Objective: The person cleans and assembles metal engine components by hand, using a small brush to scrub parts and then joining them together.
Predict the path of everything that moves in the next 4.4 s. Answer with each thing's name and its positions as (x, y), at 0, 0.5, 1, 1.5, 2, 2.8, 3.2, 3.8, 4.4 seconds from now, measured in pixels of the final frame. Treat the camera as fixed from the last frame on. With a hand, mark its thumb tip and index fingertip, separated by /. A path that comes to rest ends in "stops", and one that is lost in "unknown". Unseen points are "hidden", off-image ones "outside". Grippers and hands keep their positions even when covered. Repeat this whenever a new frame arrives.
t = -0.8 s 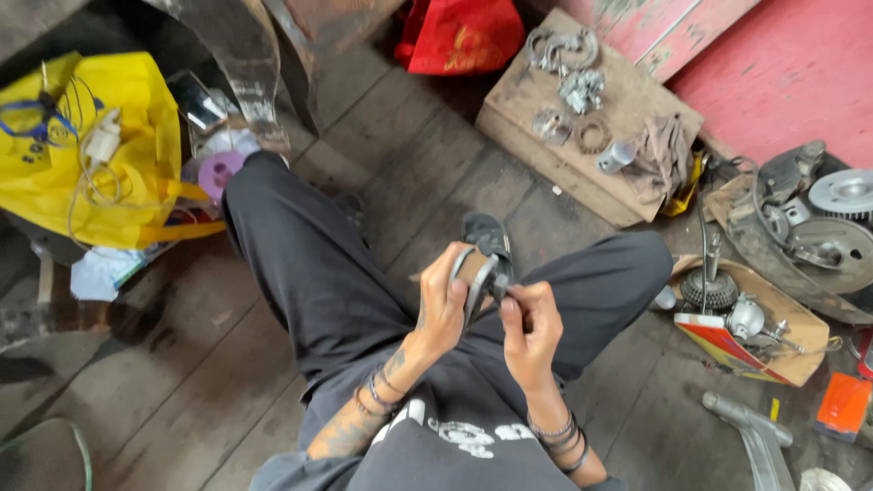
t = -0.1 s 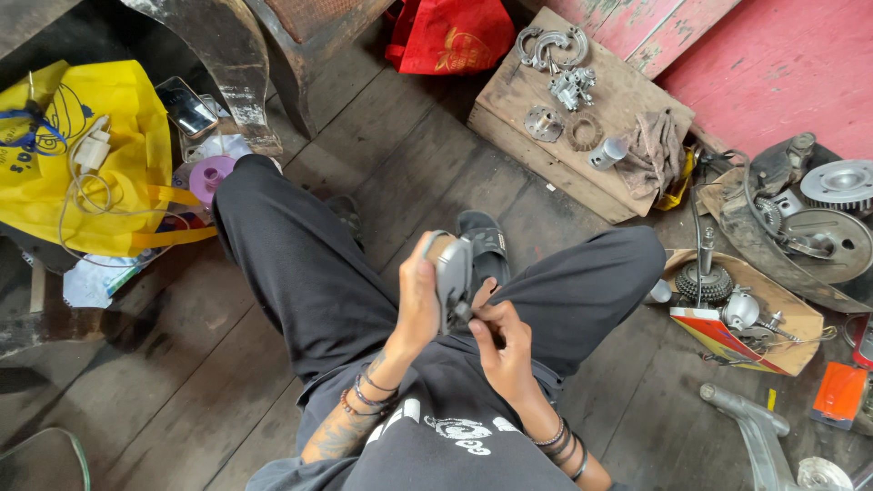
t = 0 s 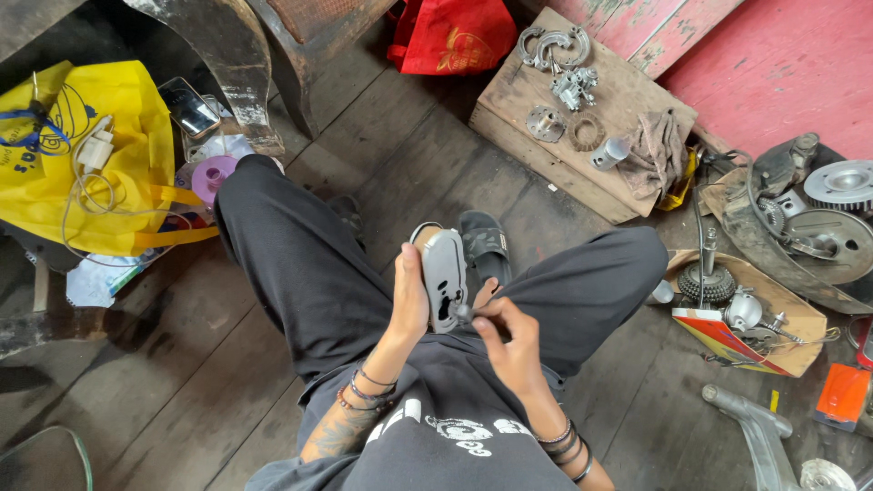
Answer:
oval grey air filter element: (442, 277) (421, 272) (453, 279) (465, 293) (478, 295) (485, 325) (484, 323) (423, 277) (424, 274)
small grey scrub brush: (464, 314) (486, 316) (466, 338) (520, 282) (522, 287) (539, 297) (535, 316) (462, 313) (447, 287)
left hand: (401, 249)/(439, 268) (383, 224)/(444, 235) (429, 233)/(463, 252) (471, 261)/(478, 243) (501, 326)/(482, 276) (505, 368)/(494, 302) (502, 368)/(493, 300) (392, 253)/(433, 255) (419, 239)/(434, 220)
right hand: (473, 314)/(475, 316) (498, 317)/(494, 319) (476, 332)/(479, 323) (523, 289)/(521, 283) (543, 284)/(525, 273) (554, 276)/(537, 278) (547, 297)/(526, 296) (482, 299)/(462, 301) (460, 296)/(454, 299)

